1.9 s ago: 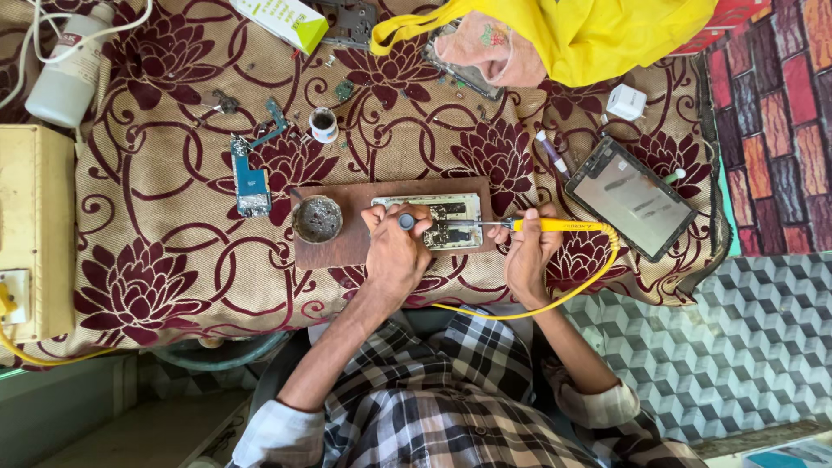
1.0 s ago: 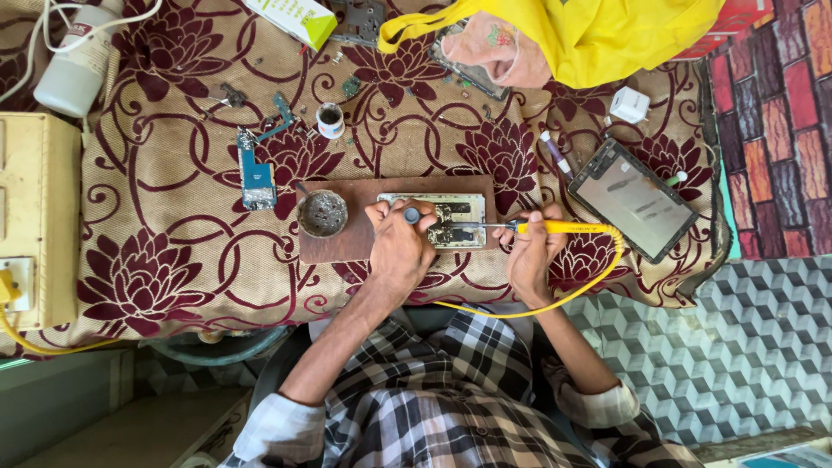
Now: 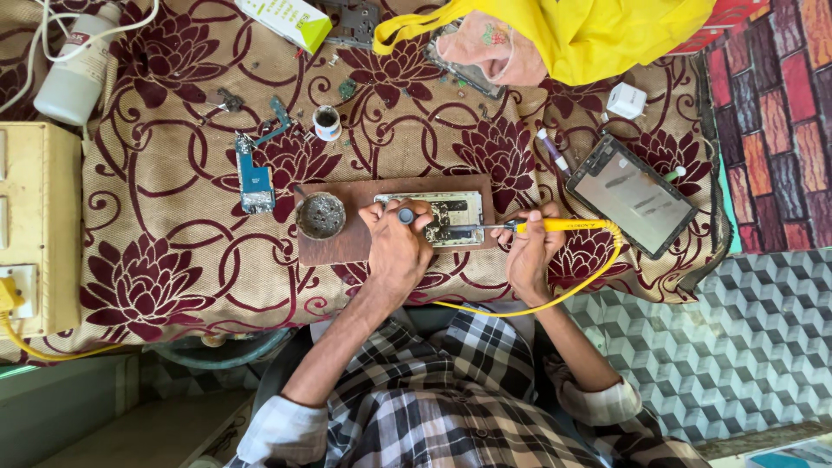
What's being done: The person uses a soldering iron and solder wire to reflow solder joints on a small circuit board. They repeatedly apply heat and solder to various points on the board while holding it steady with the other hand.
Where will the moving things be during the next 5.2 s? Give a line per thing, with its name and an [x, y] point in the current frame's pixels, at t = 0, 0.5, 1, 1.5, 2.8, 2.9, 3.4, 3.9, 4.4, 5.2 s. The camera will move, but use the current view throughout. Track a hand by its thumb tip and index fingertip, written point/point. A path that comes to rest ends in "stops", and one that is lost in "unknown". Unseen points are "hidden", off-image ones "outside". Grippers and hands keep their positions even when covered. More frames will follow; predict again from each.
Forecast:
yellow soldering iron: [538, 226] [539, 223] [536, 227] [538, 223] [533, 217] [534, 220] [528, 211] [510, 181] [524, 215] [522, 235]
orange and black screwdriver: [408, 218] [407, 214] [409, 215] [407, 215] [403, 211] [402, 209] [404, 202] [393, 194] stops
left hand: [410, 229]/[411, 220] [410, 230]/[411, 216] [410, 231]/[413, 217] [411, 227]/[412, 217] [409, 231]/[409, 215] [409, 228]/[410, 209] [411, 222]/[408, 208] [403, 223]/[401, 203] [401, 221]/[400, 204] [396, 215]/[395, 198]
right hand: [535, 214]/[529, 220] [535, 209]/[530, 215] [529, 212]/[524, 219] [536, 211]/[532, 217] [528, 203]/[527, 217] [528, 206]/[524, 218] [521, 196]/[521, 212] [486, 174]/[492, 189] [517, 199]/[515, 211] [517, 224]/[509, 232]

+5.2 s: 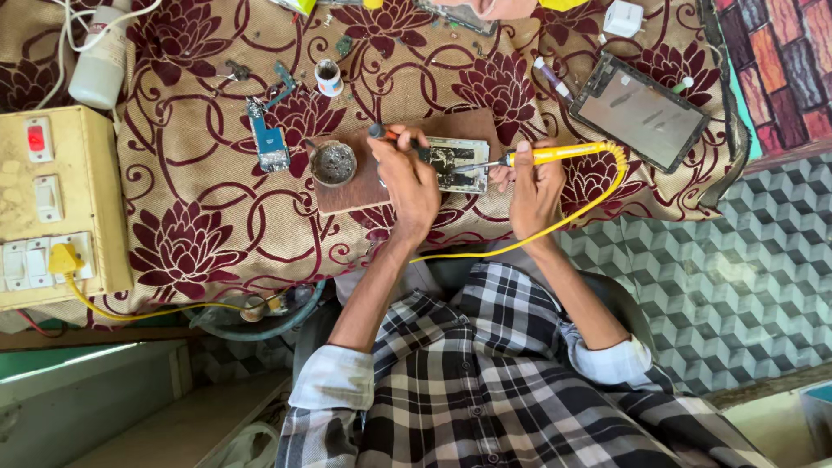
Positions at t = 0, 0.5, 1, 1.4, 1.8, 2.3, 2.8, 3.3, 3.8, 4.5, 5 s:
yellow soldering iron: [530, 157] [532, 153] [548, 148] [561, 143] [575, 153] [565, 163] [557, 158] [557, 155] [559, 137] [525, 143] [512, 150]
orange and black screwdriver: [397, 138] [383, 141] [419, 153] [397, 142] [389, 150] [409, 199] [451, 206] [469, 219] [476, 237] [373, 176] [375, 179]
blue phone motherboard: [437, 164] [440, 160] [439, 170] [441, 162] [424, 152] [418, 165] [433, 168] [444, 174] [444, 163] [443, 144] [440, 149]
white phone frame: [445, 164] [445, 164] [445, 164] [445, 164] [445, 164] [445, 164] [445, 164] [444, 172] [447, 163] [443, 146] [440, 150]
left hand: [405, 155]/[401, 135] [387, 139]/[388, 133] [427, 162]/[412, 144] [424, 163]/[406, 141] [409, 157]/[393, 161] [414, 176]/[409, 181] [447, 185]/[445, 186] [454, 193]/[468, 204] [463, 207]/[480, 198] [378, 169]/[376, 160] [380, 172]/[371, 153]
right hand: [524, 145]/[518, 158] [527, 141]/[516, 163] [550, 131]/[546, 154] [567, 131]/[555, 145] [582, 137]/[569, 154] [588, 154]/[560, 177] [577, 151]/[551, 151] [574, 148]/[559, 159] [567, 136]/[553, 132] [529, 130]/[519, 137] [507, 137]/[502, 147]

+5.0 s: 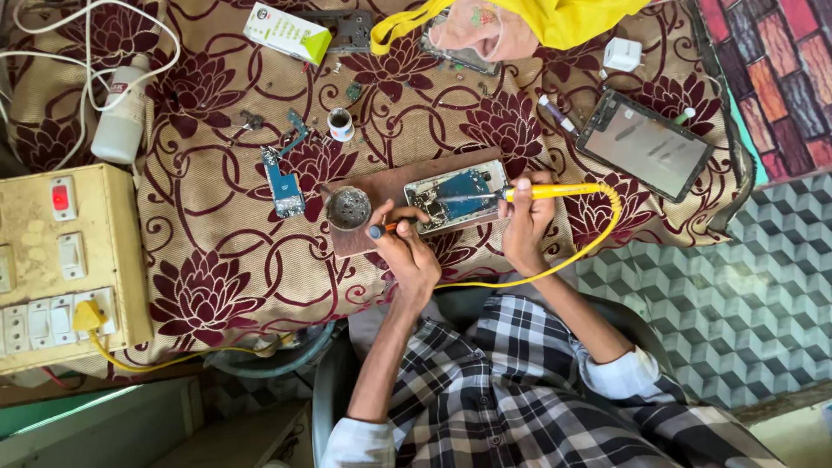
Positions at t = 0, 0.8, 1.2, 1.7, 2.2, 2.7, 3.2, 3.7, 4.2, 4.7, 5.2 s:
yellow soldering iron: [526, 192] [530, 182] [520, 179] [508, 163] [509, 173] [513, 196] [510, 191] [528, 187] [563, 169] [566, 177] [567, 190]
orange and black screwdriver: [394, 226] [395, 228] [395, 231] [391, 228] [392, 229] [393, 226] [396, 229] [398, 233] [381, 225] [423, 226] [399, 207]
left hand: [398, 220]/[389, 201] [399, 224]/[378, 195] [401, 227]/[379, 196] [400, 229]/[377, 194] [398, 228]/[380, 195] [401, 229]/[383, 192] [402, 228]/[388, 195] [407, 236]/[383, 197] [387, 220]/[362, 196] [428, 218]/[427, 196] [406, 202]/[405, 181]
right hand: [521, 181]/[517, 190] [527, 171]/[520, 183] [509, 168]/[514, 182] [489, 155]/[504, 175] [495, 164]/[496, 182] [498, 185]/[496, 199] [498, 180]/[496, 194] [528, 176]/[524, 184] [583, 156]/[562, 173] [586, 170]/[568, 170] [574, 182]/[563, 180]

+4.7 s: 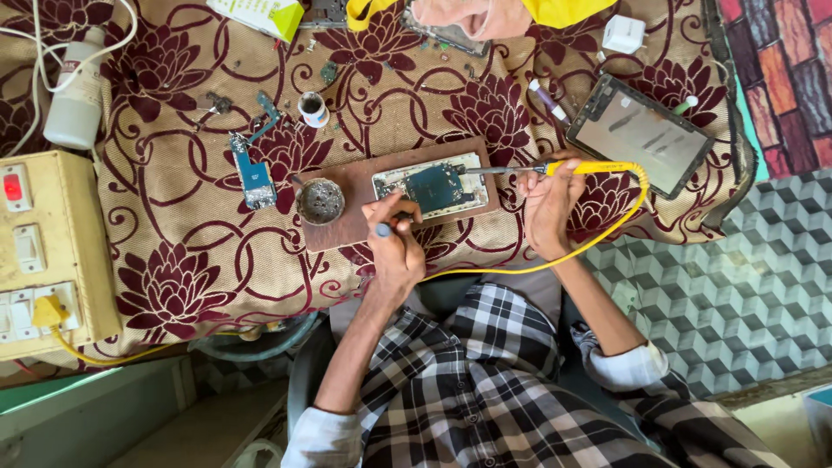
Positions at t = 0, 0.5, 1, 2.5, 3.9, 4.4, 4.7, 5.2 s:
yellow soldering iron: [555, 168] [554, 182] [549, 184] [554, 177] [551, 181] [549, 182] [545, 179] [541, 179]
orange and black screwdriver: [394, 222] [370, 199] [379, 206] [382, 209] [384, 211] [382, 209] [396, 210] [380, 231]
left hand: [400, 213]/[399, 190] [378, 194]/[376, 170] [387, 199]/[385, 177] [388, 204]/[391, 180] [389, 209]/[393, 180] [389, 204]/[388, 181] [395, 214]/[404, 183] [390, 222]/[391, 203]
right hand: [576, 162]/[558, 159] [563, 175]/[551, 170] [551, 175]/[546, 175] [558, 166]/[548, 172] [553, 173]/[546, 175] [548, 172]/[546, 179] [544, 170]/[540, 179] [537, 170]/[536, 179]

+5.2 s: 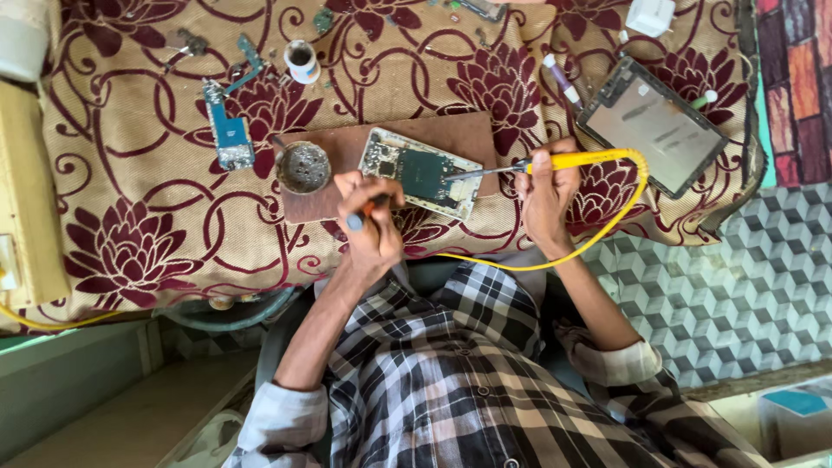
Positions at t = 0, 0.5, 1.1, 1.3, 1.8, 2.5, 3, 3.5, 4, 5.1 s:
yellow soldering iron: [546, 162] [546, 160] [524, 94] [521, 104] [517, 98] [559, 138] [558, 140] [570, 147] [552, 143] [496, 147]
orange and black screwdriver: [368, 209] [422, 217] [397, 219] [344, 197] [409, 213] [417, 210] [360, 256] [357, 255] [316, 176] [351, 178]
blue phone motherboard: [420, 172] [416, 172] [420, 169] [420, 169] [427, 161] [415, 154] [414, 152] [414, 152] [414, 152] [422, 147]
white phone frame: [421, 173] [417, 173] [422, 169] [422, 169] [427, 160] [416, 153] [417, 150] [417, 150] [417, 150] [424, 144]
left hand: [380, 200]/[382, 179] [437, 231]/[452, 209] [432, 196]/[382, 156] [394, 175]/[322, 134] [432, 204]/[399, 138] [425, 184]/[412, 137] [406, 215]/[414, 210] [408, 241]/[368, 207] [337, 183]/[328, 158] [355, 180]/[364, 172]
right hand: [543, 153]/[540, 162] [537, 148]/[538, 159] [488, 104]/[510, 108] [481, 108]/[497, 109] [482, 110]/[499, 103] [565, 122]/[555, 129] [562, 123]/[554, 134] [579, 134]/[566, 137] [545, 141]/[541, 128] [475, 141]/[474, 145]

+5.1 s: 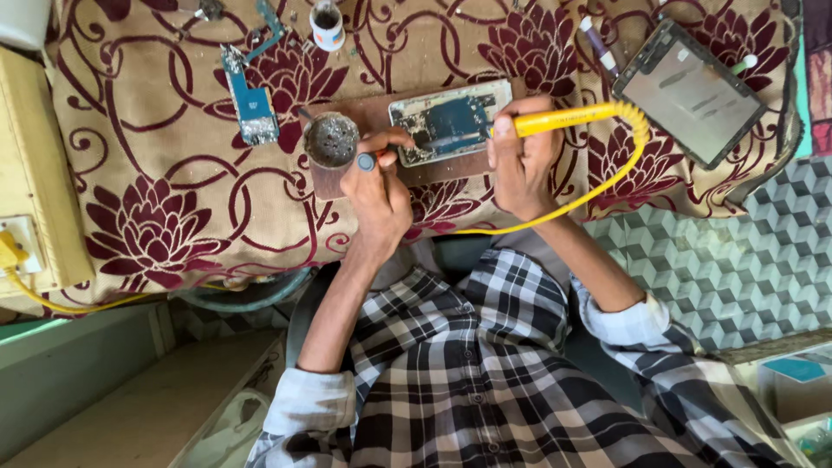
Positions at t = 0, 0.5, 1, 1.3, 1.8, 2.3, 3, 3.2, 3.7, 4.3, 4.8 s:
yellow soldering iron: [526, 125] [484, 67] [485, 68] [515, 88] [541, 142] [534, 128] [525, 108] [522, 107] [518, 95] [521, 90] [518, 81]
orange and black screwdriver: [376, 157] [392, 164] [387, 164] [388, 166] [387, 166] [364, 163] [376, 162] [376, 166] [378, 166] [372, 166] [367, 161]
right hand: [505, 118]/[503, 123] [458, 73]/[470, 82] [458, 69]/[469, 81] [491, 87]/[490, 95] [553, 136]/[537, 136] [534, 119]/[528, 116] [516, 98]/[513, 100] [513, 92]/[511, 96] [508, 83]/[507, 88] [509, 74]/[508, 82] [503, 65]/[502, 74]

